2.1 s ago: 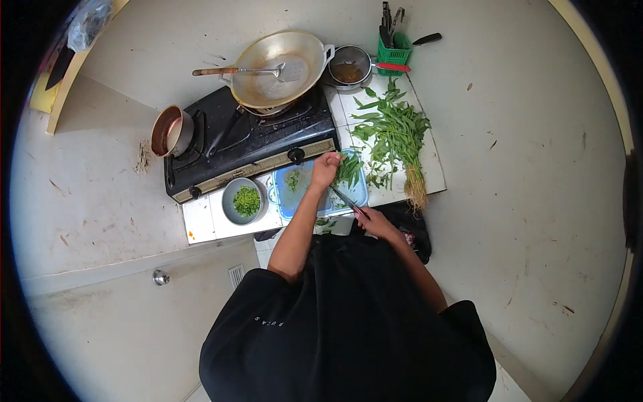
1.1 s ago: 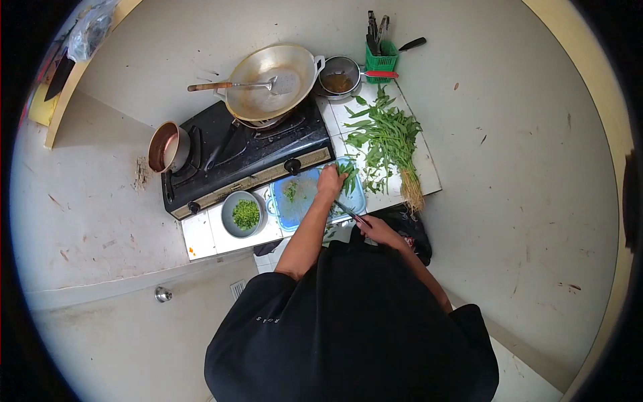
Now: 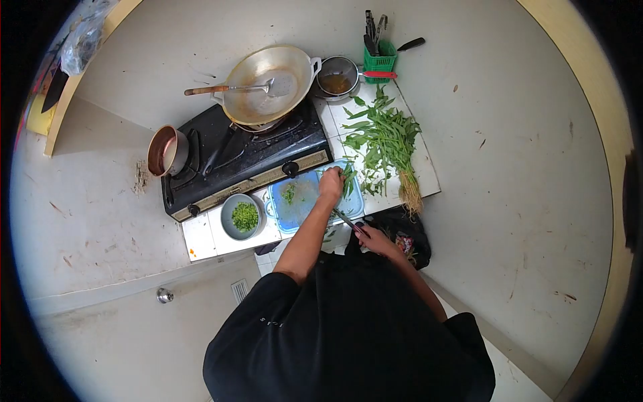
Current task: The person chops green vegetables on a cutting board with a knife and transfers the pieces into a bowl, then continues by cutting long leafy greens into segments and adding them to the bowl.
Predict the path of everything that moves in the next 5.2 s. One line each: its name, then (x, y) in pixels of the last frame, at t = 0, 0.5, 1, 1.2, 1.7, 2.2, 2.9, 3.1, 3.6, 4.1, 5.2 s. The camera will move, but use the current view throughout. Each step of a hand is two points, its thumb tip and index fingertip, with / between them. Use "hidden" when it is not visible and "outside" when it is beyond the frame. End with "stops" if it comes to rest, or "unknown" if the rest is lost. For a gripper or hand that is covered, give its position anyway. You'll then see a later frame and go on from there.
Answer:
kitchen knife with dark red handle: (350, 222) (345, 220) (346, 218) (346, 214) (348, 219) (347, 220) (346, 221) (345, 218) (339, 213) (337, 210) (336, 209)
small bunch of green stems: hidden hidden (308, 191) (308, 201) (306, 208) (306, 208) (306, 208) (307, 206) (310, 201) (310, 201) (307, 208)
left hand: (345, 174)/(340, 170) (337, 164)/(335, 164) (305, 183)/(308, 180) (304, 200)/(304, 198) (335, 175)/(331, 175) (326, 175)/(327, 176) (335, 169)/(331, 172) (329, 169)/(328, 170) (303, 196)/(306, 196) (312, 205)/(303, 204) (302, 204)/(307, 201)
right hand: (355, 231)/(357, 232) (353, 230)/(355, 231) (353, 229)/(355, 231) (354, 226)/(356, 228) (354, 229)/(356, 232) (354, 231)/(356, 234) (352, 230)/(354, 234) (353, 231)/(354, 233) (347, 224)/(347, 225) (343, 221)/(345, 223) (343, 221)/(344, 220)

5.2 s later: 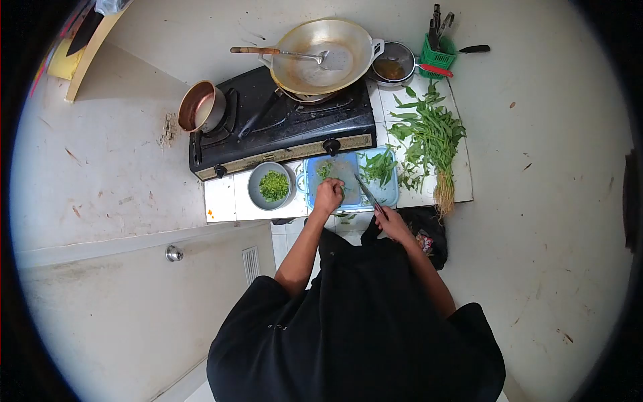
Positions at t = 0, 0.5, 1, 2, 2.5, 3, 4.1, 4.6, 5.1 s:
kitchen knife with dark red handle: (370, 196) (370, 194) (372, 193) (371, 192) (371, 192) (371, 193) (371, 194) (371, 194) (351, 195)
left hand: (337, 184)/(342, 183) (337, 185)/(338, 184) (334, 187)/(334, 184) (332, 188)/(330, 179) (334, 187)/(332, 188) (331, 188)/(332, 188) (336, 190)/(336, 189) (337, 189)/(336, 190) (323, 191)/(321, 190)

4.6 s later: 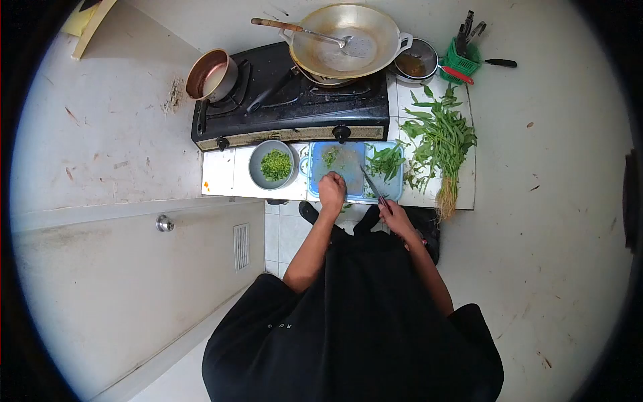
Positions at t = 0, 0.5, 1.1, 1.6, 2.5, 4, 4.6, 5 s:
kitchen knife with dark red handle: (375, 188) (355, 185) (346, 169) (337, 178) (332, 177) (332, 176) (333, 175) (331, 170)
left hand: (341, 178)/(340, 178) (326, 178)/(325, 176) (319, 172)/(317, 167) stops
right hand: (379, 203)/(379, 204) (365, 197)/(367, 194) (354, 182)/(356, 178) (343, 192)/(346, 189) (342, 191)/(346, 192) (340, 190)/(343, 190) (339, 191)/(342, 190) (336, 185)/(341, 184)

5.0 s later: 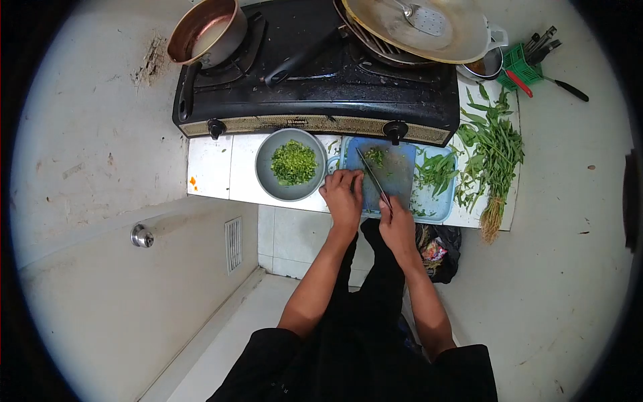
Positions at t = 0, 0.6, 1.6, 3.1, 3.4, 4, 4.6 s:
right hand: (382, 201)/(386, 199) (381, 202)/(385, 201) (378, 199)/(383, 199) (375, 200)/(381, 201) (379, 211)/(383, 211) (375, 202)/(380, 203) (372, 199)/(378, 200)

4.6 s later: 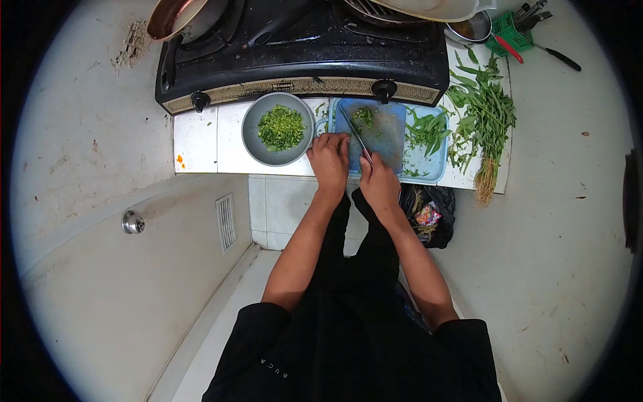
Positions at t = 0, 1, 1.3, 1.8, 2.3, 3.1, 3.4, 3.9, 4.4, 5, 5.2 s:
kitchen knife with dark red handle: (358, 136) (361, 150) (355, 139) (360, 151) (360, 151) (359, 150) (355, 139) (357, 148) (359, 150) (356, 146) (355, 152)
right hand: (364, 159)/(370, 161) (370, 173)/(374, 173) (365, 160)/(372, 162) (369, 172)/(374, 174) (369, 174)/(374, 174) (367, 171)/(373, 172) (362, 161)/(367, 163) (366, 170)/(371, 172) (367, 173)/(372, 175) (362, 168)/(369, 170) (364, 177)/(370, 177)

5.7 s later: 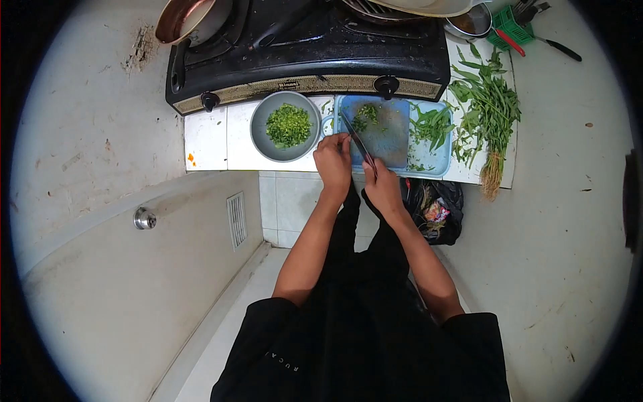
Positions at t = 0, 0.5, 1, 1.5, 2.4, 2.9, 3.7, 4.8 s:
kitchen knife with dark red handle: (359, 143) (356, 137) (355, 141) (355, 143) (359, 140) (357, 144) (367, 139) (406, 140)
left hand: (347, 137)/(345, 134) (347, 139)/(347, 136) (345, 139)/(343, 137) (345, 139)/(344, 137) (344, 141)/(344, 139) (344, 140)/(344, 138) (344, 148)/(343, 138) (376, 140)/(375, 135)
right hand: (365, 162)/(370, 164) (364, 157)/(371, 159) (362, 162)/(369, 164) (361, 164)/(369, 165) (366, 160)/(374, 162) (366, 165)/(374, 166) (373, 161)/(380, 162) (421, 155)/(422, 153)

